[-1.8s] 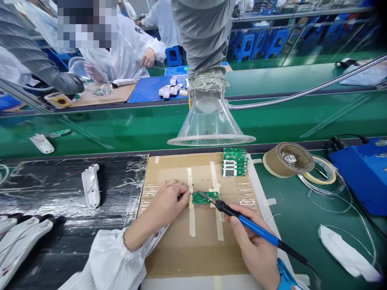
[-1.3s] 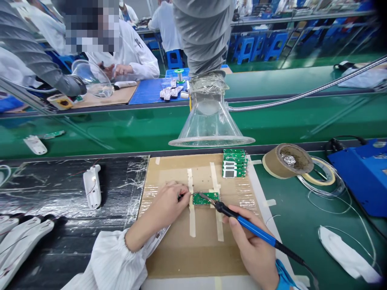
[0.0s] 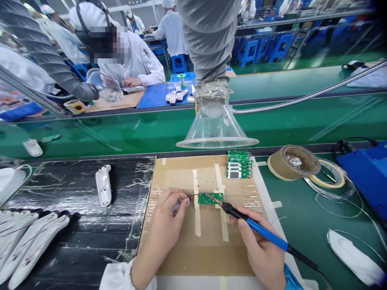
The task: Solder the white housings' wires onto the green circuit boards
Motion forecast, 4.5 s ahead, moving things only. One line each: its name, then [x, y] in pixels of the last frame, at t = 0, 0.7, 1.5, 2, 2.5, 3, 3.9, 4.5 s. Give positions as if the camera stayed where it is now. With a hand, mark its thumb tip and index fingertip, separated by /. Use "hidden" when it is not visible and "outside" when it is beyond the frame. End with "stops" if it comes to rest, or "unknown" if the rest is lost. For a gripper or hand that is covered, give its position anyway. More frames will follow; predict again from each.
blue soldering iron: [255, 226] [251, 228] [251, 228] [247, 224] [250, 225] [251, 224] [247, 220] [247, 221]
white housing with wires: [175, 211] [173, 254] [172, 254] [172, 255] [172, 254] [172, 254] [177, 252] [177, 253]
left hand: [184, 198]/[188, 204] [189, 199]/[193, 206] [190, 199]/[193, 206] [190, 199]/[193, 206] [190, 199]/[192, 206] [191, 199]/[193, 205] stops

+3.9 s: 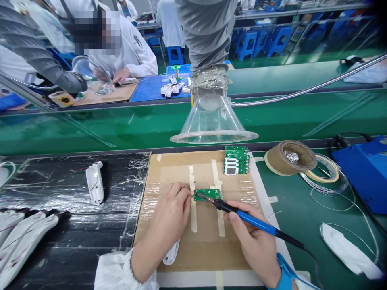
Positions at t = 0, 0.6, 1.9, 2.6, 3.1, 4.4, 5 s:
blue soldering iron: [244, 216] [244, 217] [232, 244] [221, 238] [237, 228] [260, 243] [263, 244]
white housing with wires: [172, 251] [172, 251] [176, 241] [190, 242] [201, 239] [210, 238] [211, 237]
left hand: [187, 194]/[192, 200] [187, 194]/[192, 201] [171, 225]/[178, 200] [191, 225]/[200, 225] [197, 210]/[202, 214] [197, 204]/[201, 208] [198, 204]/[202, 206]
right hand: [230, 212]/[227, 204] [230, 213]/[226, 205] [214, 237]/[211, 231] [207, 230]/[203, 228] [227, 217]/[220, 201] [246, 236]/[242, 225] [249, 237]/[244, 224]

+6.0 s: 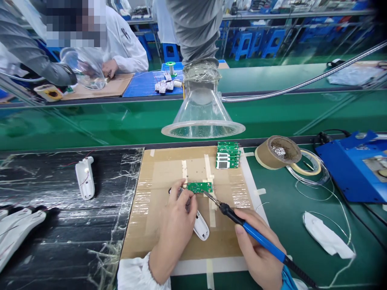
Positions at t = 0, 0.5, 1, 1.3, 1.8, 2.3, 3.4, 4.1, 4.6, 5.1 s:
blue soldering iron: [250, 230] [253, 176] [242, 173] [243, 187] [217, 196] [214, 204] [217, 188] [223, 195] [235, 214] [233, 215]
green circuit board: [200, 188] [200, 188] [198, 189] [169, 161] [96, 110] stops
white housing with wires: [199, 224] [199, 225] [191, 229] [154, 189] [89, 120] stops
green circuit board: [227, 165] [227, 165] [224, 168] [221, 177] [197, 188] [196, 190] [195, 190] [197, 188] stops
white housing with wires: [85, 179] [85, 179] [85, 179] [85, 179] [78, 176] [141, 190] [173, 230] [159, 231] [156, 231] [155, 232]
left hand: [190, 196]/[193, 199] [191, 197]/[194, 199] [189, 198]/[195, 201] [167, 162]/[171, 166] [83, 173]/[79, 173] [140, 197]/[137, 193] [187, 189]/[193, 198] [182, 185]/[183, 197] [181, 184]/[179, 195] [180, 184]/[180, 195]
right hand: [238, 224]/[233, 214] [244, 170]/[237, 164] [236, 170]/[230, 167] [236, 182]/[230, 179] [212, 190]/[204, 190] [208, 196]/[201, 196] [200, 186]/[202, 183] [212, 191]/[208, 178] [222, 210]/[220, 202] [221, 212]/[218, 202]

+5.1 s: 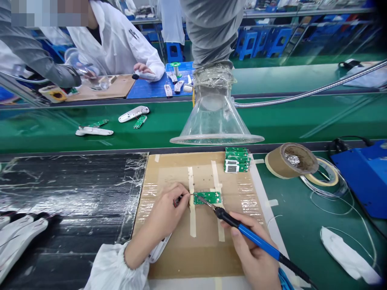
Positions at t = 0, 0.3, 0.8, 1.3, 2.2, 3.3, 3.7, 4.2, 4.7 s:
white housing with wires: [161, 244] [161, 245] [162, 244] [162, 244] [167, 221] [181, 195] [181, 195] hidden hidden
left hand: [187, 193]/[187, 205] [187, 193]/[186, 205] [188, 193]/[187, 205] [188, 192]/[186, 205] [171, 210]/[173, 206] [186, 199]/[187, 210] stops

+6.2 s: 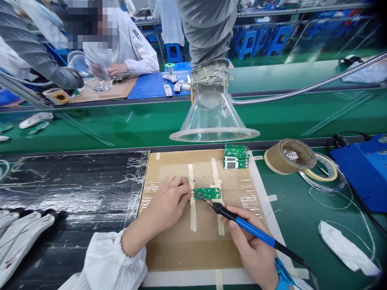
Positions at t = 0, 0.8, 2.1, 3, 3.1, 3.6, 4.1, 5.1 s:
blue soldering iron: [243, 223] [245, 224] [244, 222] [245, 224] [245, 224] [246, 225] [215, 245] [219, 214]
white housing with wires: hidden hidden hidden hidden hidden [169, 206] [182, 226] [194, 228]
left hand: [186, 193]/[188, 202] [186, 193]/[188, 203] [185, 192]/[187, 199] [187, 191]/[188, 198] [187, 191]/[189, 198] [164, 207]/[175, 195] [177, 224]/[180, 202] [190, 207]/[198, 210]
right hand: [230, 219]/[226, 209] [232, 219]/[228, 210] [231, 216]/[227, 208] [232, 219]/[228, 209] [232, 219]/[228, 209] [233, 219]/[229, 208] [201, 241]/[195, 232] [205, 209]/[204, 201]

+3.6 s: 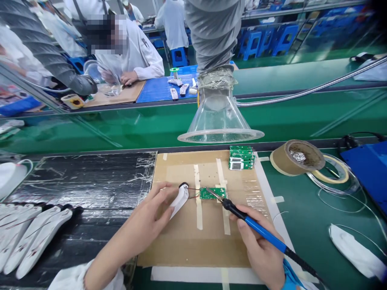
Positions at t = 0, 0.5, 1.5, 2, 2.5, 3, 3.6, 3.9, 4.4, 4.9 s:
blue soldering iron: [252, 224] [221, 241] [224, 212] [251, 224] [266, 241] [263, 243] [267, 243] [267, 243] [263, 243] [268, 244]
white housing with wires: [177, 203] [188, 223] [200, 225] [207, 226] stops
left hand: [172, 205]/[182, 193] [184, 221]/[186, 200] [197, 206]/[204, 208] [201, 201]/[208, 205] stops
right hand: [239, 217]/[235, 207] [208, 238]/[202, 228] [211, 207]/[210, 199] [240, 219]/[236, 198] [250, 232]/[246, 222] [249, 234]/[242, 224] [250, 235]/[246, 223] [250, 235]/[246, 224] [249, 235]/[242, 224] [251, 235]/[247, 224]

